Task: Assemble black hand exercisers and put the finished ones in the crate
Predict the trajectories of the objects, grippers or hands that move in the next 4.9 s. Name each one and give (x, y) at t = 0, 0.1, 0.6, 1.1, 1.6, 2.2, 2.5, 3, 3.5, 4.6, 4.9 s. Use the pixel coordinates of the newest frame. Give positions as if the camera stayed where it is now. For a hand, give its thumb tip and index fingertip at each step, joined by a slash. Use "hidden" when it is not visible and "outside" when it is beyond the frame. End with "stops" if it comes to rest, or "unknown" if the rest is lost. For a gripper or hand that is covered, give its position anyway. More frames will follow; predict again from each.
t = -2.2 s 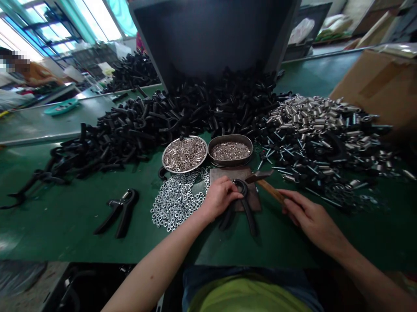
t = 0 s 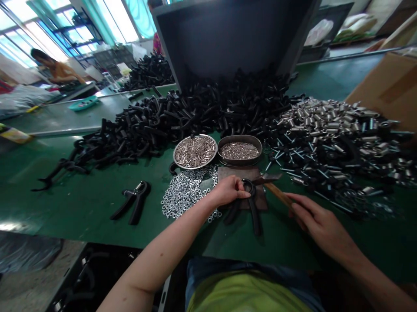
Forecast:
wooden-handled hammer: (283, 198) (284, 199) (284, 200) (268, 208) (281, 188) (301, 192) (302, 196) (302, 198) (302, 199) (328, 212) (328, 212)
black hand exerciser: (246, 202) (246, 202) (246, 202) (243, 202) (243, 200) (219, 187) (223, 187) (120, 201) (125, 197) stops
black exerciser handle with adjuster socket: hidden hidden hidden hidden hidden hidden hidden hidden hidden (216, 172) (210, 197)
left hand: (250, 196)/(241, 194) (250, 196)/(241, 194) (251, 200)/(243, 192) (235, 213)/(234, 211) (235, 212)/(234, 209) (227, 197)/(231, 202) (222, 193)/(223, 199) (118, 201)/(116, 205) (200, 139)/(201, 139) (218, 172)/(215, 168) (213, 197)/(208, 194)
right hand: (291, 204)/(282, 196) (293, 205)/(283, 197) (291, 204)/(281, 196) (281, 219)/(265, 200) (286, 201)/(275, 180) (310, 207)/(304, 190) (311, 211)/(306, 196) unknown

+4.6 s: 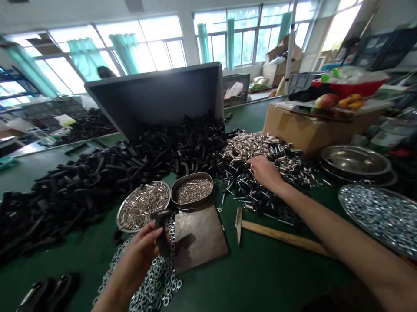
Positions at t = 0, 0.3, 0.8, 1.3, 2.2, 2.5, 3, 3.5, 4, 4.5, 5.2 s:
black exerciser handle with adjuster socket: (162, 231) (155, 270) (130, 258) (166, 253) (164, 262) (169, 260) (177, 261) (187, 263) (178, 273) (175, 274) (193, 286)
silver coil spring: hidden hidden hidden hidden (235, 198) (227, 197) (227, 206) (208, 248) (207, 257) (203, 258) (201, 246)
left hand: (163, 230)/(162, 225) (157, 271)/(154, 265) (144, 262)/(143, 256) (157, 260)/(161, 255) (186, 260)/(181, 256) (190, 257)/(186, 252) (196, 259)/(192, 252) (208, 261)/(206, 253) (198, 269)/(196, 258) (194, 269)/(192, 258) (204, 265)/(203, 267)
right hand: (253, 167)/(246, 165) (236, 152)/(242, 150) (237, 156)/(239, 150) (241, 188)/(240, 184) (233, 194)/(238, 193) (228, 198)/(229, 194) (227, 202)/(226, 201) (207, 252)/(211, 239) (201, 259)/(207, 252) (198, 264)/(199, 261) (194, 254)/(198, 248)

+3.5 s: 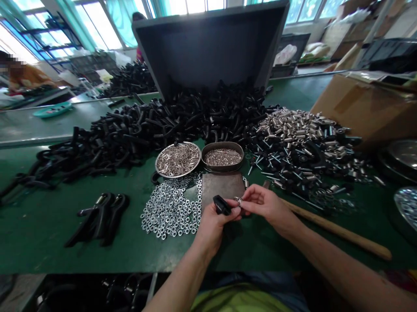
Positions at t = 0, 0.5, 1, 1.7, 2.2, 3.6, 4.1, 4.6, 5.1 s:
black exerciser handle with adjuster socket: (221, 207) (212, 212) (209, 213) (223, 225) (235, 221) (234, 227) (230, 220) (210, 219) (213, 221)
silver coil spring: (240, 202) (240, 208) (235, 208) (237, 197) (239, 200) (239, 201) (222, 195) (206, 191) (209, 196)
adjusting screw with black knob: hidden hidden hidden hidden hidden hidden hidden (249, 169) (216, 213)
left hand: (242, 210)/(237, 205) (231, 214)/(226, 207) (226, 213)/(223, 207) (235, 213)/(232, 216) (253, 228)/(243, 223) (227, 200)/(246, 218) (236, 210)/(237, 223) (206, 194)/(214, 206) (212, 203)/(215, 211)
right hand: (241, 204)/(242, 197) (236, 207)/(238, 205) (232, 210)/(230, 210) (231, 201)/(232, 199) (233, 205)/(236, 207) (264, 208)/(263, 205) (242, 209)/(234, 204) (256, 168)/(249, 169) (226, 213)/(218, 212)

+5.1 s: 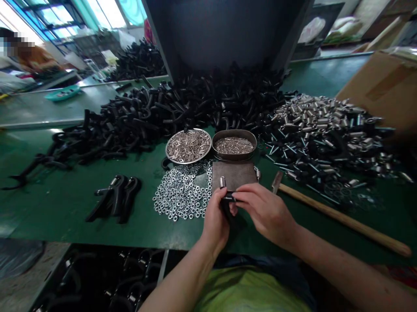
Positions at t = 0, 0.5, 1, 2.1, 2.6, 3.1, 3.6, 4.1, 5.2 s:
wooden-handled hammer: (326, 211) (326, 211) (326, 211) (326, 211) (326, 211) (326, 211) (326, 211) (326, 211) (294, 185)
black exerciser handle with adjuster socket: (227, 206) (224, 202) (219, 186) (230, 190) (230, 191) (231, 192) (223, 182) (226, 194) (232, 192)
silver coil spring: (222, 182) (219, 183) (222, 171) (235, 180) (237, 180) (240, 179) (236, 175) (227, 170) (243, 183)
adjusting screw with black knob: (231, 198) (234, 201) (227, 189) (234, 195) (234, 195) (235, 196) (230, 182) (218, 180) (238, 199)
left hand: (225, 189)/(228, 198) (221, 190)/(223, 199) (233, 192)/(214, 182) (235, 201)/(228, 185) (236, 201)/(229, 185) (236, 200)/(233, 178) (232, 184)/(225, 173) (213, 176)/(226, 180) (238, 204)/(230, 185)
right hand: (242, 199)/(233, 198) (237, 198)/(231, 191) (223, 175)/(225, 188) (229, 172)/(231, 173) (230, 177)/(232, 182) (239, 149)/(236, 150) (239, 143)/(237, 143) (234, 181)/(234, 182) (293, 188)/(287, 184)

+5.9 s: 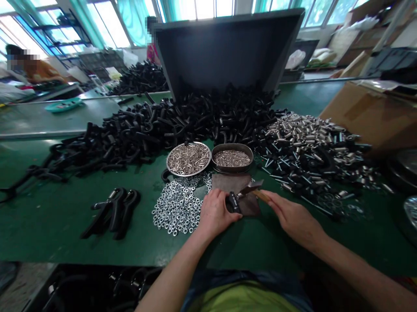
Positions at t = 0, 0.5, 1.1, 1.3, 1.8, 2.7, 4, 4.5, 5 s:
wooden-handled hammer: (268, 201) (299, 210) stops
black exerciser handle with adjuster socket: (232, 203) (242, 198) (248, 214) (248, 213) (247, 223) (239, 229) (237, 232) (239, 221) (235, 211)
black hooked exerciser handle: (166, 176) (166, 176) (162, 167) (159, 177) (203, 211) (220, 210) (218, 217) (226, 204) (218, 206)
silver coil spring: (240, 195) (250, 184) (248, 187) (248, 188) (246, 191) (239, 196) (232, 202) (234, 192) (228, 189)
adjusting screw with black knob: (238, 210) (256, 201) (255, 201) (256, 201) (255, 205) (254, 213) hidden hidden (242, 198)
left hand: (239, 216)/(230, 198) (249, 210)/(237, 194) (166, 173)/(164, 163) (158, 168)/(160, 164) (210, 203)/(213, 206) (245, 219)/(223, 192) (240, 227)/(217, 194) (239, 210)/(227, 184) (191, 166)/(192, 167)
right hand: (271, 203)/(261, 193) (255, 199)/(250, 186) (244, 197)/(243, 197) (245, 197)/(243, 197) (249, 200)/(242, 202) (249, 214)/(245, 208) (227, 205)/(232, 212) (229, 195)/(235, 200) (200, 160)/(200, 162)

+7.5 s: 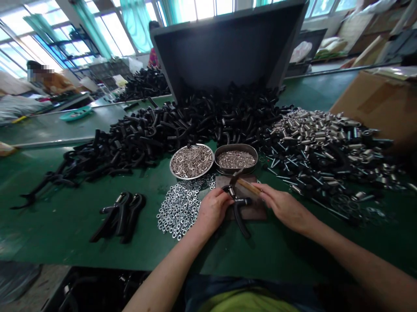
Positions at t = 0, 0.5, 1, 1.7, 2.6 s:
wooden-handled hammer: (259, 194) (276, 214) (317, 221) (280, 197) hidden
black exerciser handle with adjuster socket: (239, 215) (239, 215) (228, 207) stops
black hooked exerciser handle: (223, 206) (222, 206) (230, 202) (245, 211) (245, 211)
silver coil spring: (232, 192) (232, 192) (234, 182) (235, 190) (235, 190)
adjusting screw with black knob: (248, 202) (248, 202) hidden hidden (219, 195)
left hand: (231, 201)/(231, 201) (224, 210)/(220, 209) (227, 205)/(227, 194) (228, 181)/(228, 175) (230, 158)/(231, 159)
right hand: (262, 194)/(252, 187) (273, 218)/(260, 201) (308, 221)/(300, 207) (240, 162)/(240, 162) (238, 184)/(238, 185)

